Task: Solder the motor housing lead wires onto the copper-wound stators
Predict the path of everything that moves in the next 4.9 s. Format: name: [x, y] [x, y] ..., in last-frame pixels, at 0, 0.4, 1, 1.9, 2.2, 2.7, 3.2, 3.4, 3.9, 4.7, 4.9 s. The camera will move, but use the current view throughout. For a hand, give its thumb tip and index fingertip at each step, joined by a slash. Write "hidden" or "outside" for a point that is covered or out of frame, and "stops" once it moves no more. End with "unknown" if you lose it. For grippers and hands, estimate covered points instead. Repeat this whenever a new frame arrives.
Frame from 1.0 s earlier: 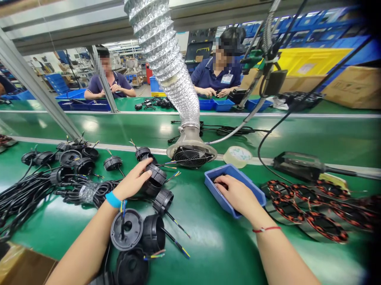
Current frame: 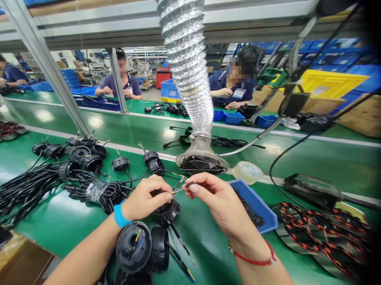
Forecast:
small black heat-shrink sleeves: [189, 185] [186, 186] [185, 184] [179, 185] [173, 187] [179, 188] [182, 189] [178, 190] [180, 195] [180, 186] [178, 186]
left hand: [172, 194]/[171, 201] [172, 192]/[170, 201] [171, 190]/[170, 200] [168, 183]/[166, 192] [168, 183]/[166, 190] [169, 188]/[163, 195] [169, 191]/[164, 197] [170, 191]/[165, 198] [172, 193]/[167, 200] [170, 188]/[166, 196] [170, 189]/[167, 196]
right hand: [187, 184]/[184, 182] [186, 186]/[184, 186] [185, 185]/[182, 183] [179, 185]/[181, 186] [173, 187]/[173, 189] [181, 187]/[178, 188] [182, 188]/[179, 191] [180, 189]/[177, 193] [182, 196]/[179, 202] [184, 183]/[181, 183] [183, 186]/[178, 187]

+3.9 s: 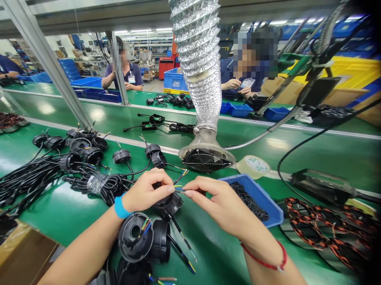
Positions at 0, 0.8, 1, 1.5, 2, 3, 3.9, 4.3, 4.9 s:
black round motor housing with lead wires: [163, 198] [162, 197] [162, 197] [161, 194] [159, 198] [155, 203] stops
black round motor housing with lead wires: [159, 161] [159, 161] [159, 161] [159, 161] [159, 161] [160, 162] [160, 159] [161, 178] [158, 182]
small black heat-shrink sleeves: [183, 190] [183, 180] [182, 181] [179, 182] [175, 192] hidden hidden hidden hidden
small black heat-shrink sleeves: hidden hidden hidden hidden hidden hidden hidden [234, 183] [171, 171]
left hand: [174, 187]/[170, 194] [172, 183]/[168, 191] [172, 183]/[169, 190] [168, 183]/[170, 188] [173, 196]/[171, 199] [153, 168]/[163, 159] [162, 149]/[164, 149] [163, 168]/[167, 168] [165, 173]/[169, 177]
right hand: [185, 190]/[182, 197] [188, 178]/[185, 177] [187, 181]/[181, 182] [182, 182]/[178, 186] [178, 191]/[175, 195] [236, 197]/[229, 190] [232, 188]/[226, 190] [237, 179]/[231, 180] [175, 171]/[172, 169]

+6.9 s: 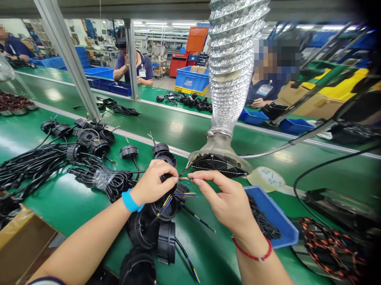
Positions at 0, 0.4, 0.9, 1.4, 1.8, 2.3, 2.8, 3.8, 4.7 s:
small black heat-shrink sleeves: [191, 179] [189, 179] [181, 180] hidden hidden hidden hidden hidden hidden
small black heat-shrink sleeve: hidden hidden hidden hidden hidden [200, 176] [181, 172] [180, 173] hidden
left hand: [176, 178]/[177, 181] [177, 178]/[177, 181] [177, 177]/[177, 180] [174, 173]/[175, 176] [174, 173]/[174, 176] [173, 173]/[171, 178] [173, 174]/[172, 179] [168, 168]/[172, 169] [170, 167]/[174, 161]
right hand: [196, 180]/[191, 178] [193, 181]/[188, 180] [182, 179]/[179, 183] [253, 219]/[249, 215] [250, 208]/[244, 208] [203, 177]/[198, 176] [185, 172]/[180, 171] [184, 174]/[181, 175] [252, 199]/[246, 192]

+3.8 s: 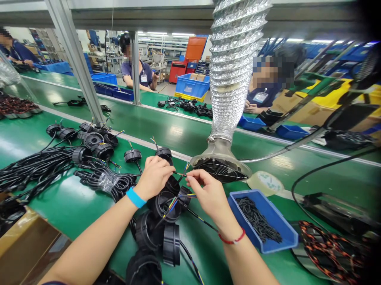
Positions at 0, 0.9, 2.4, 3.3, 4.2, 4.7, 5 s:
black round motor housing with lead wires: [164, 155] [164, 155] [192, 217] [190, 224] stops
small black heat-shrink sleeves: hidden hidden hidden [226, 208] [221, 207] [219, 206] [214, 209]
left hand: [172, 172]/[176, 172] [175, 170]/[178, 165] [205, 207]/[211, 206] [206, 212]/[206, 220] [203, 209]/[201, 218] [204, 210]/[202, 219] [204, 209]/[204, 218]
right hand: [188, 177]/[185, 178] [253, 202]/[247, 195] [250, 207]/[245, 207] [234, 203]/[227, 205] [228, 202]/[221, 197] [224, 203]/[215, 202] [219, 202]/[212, 210]

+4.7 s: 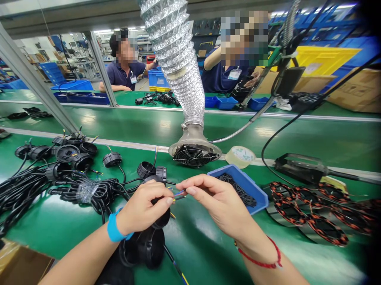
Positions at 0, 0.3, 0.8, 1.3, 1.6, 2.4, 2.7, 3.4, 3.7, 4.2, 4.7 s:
small black heat-shrink sleeve: hidden hidden hidden hidden hidden hidden [210, 176] [183, 189] [179, 194] hidden hidden
left hand: [172, 197]/[173, 206] [172, 197]/[175, 205] [166, 195]/[170, 195] [167, 197]/[172, 194] [169, 195]/[171, 200] [169, 195]/[171, 200] [170, 195]/[171, 202] [169, 195]/[170, 204] [171, 195]/[172, 202] [153, 180]/[156, 178] [118, 157]/[113, 151]
right hand: [184, 187]/[179, 187] [182, 186]/[179, 195] [182, 189]/[177, 194] [200, 180]/[193, 173] [222, 188]/[219, 187] [224, 177]/[221, 183] [213, 170]/[210, 173] [190, 181]/[188, 184] [184, 190]/[184, 196] [187, 196]/[179, 180] [222, 189]/[223, 192]

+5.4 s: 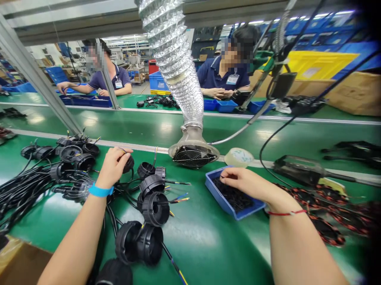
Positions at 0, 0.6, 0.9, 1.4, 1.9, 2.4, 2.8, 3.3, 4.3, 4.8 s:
black round motor housing with lead wires: [126, 163] [147, 181] [153, 185] [154, 186] [152, 187] stops
left hand: [129, 155]/[132, 155] [157, 176]/[163, 180] [159, 178]/[162, 183] [158, 176]/[163, 177] [157, 177]/[158, 184] [157, 178]/[157, 186] [157, 178]/[157, 186] [158, 176]/[162, 181] [156, 178]/[149, 190] [156, 178]/[152, 190]
right hand: [221, 180]/[224, 184] [166, 169]/[168, 171] [165, 169]/[164, 170] [167, 173]/[162, 175] [166, 175]/[161, 177] [167, 175]/[162, 176] [167, 175]/[160, 175] [166, 175]/[161, 177] [165, 172]/[162, 171] [165, 176]/[158, 174]

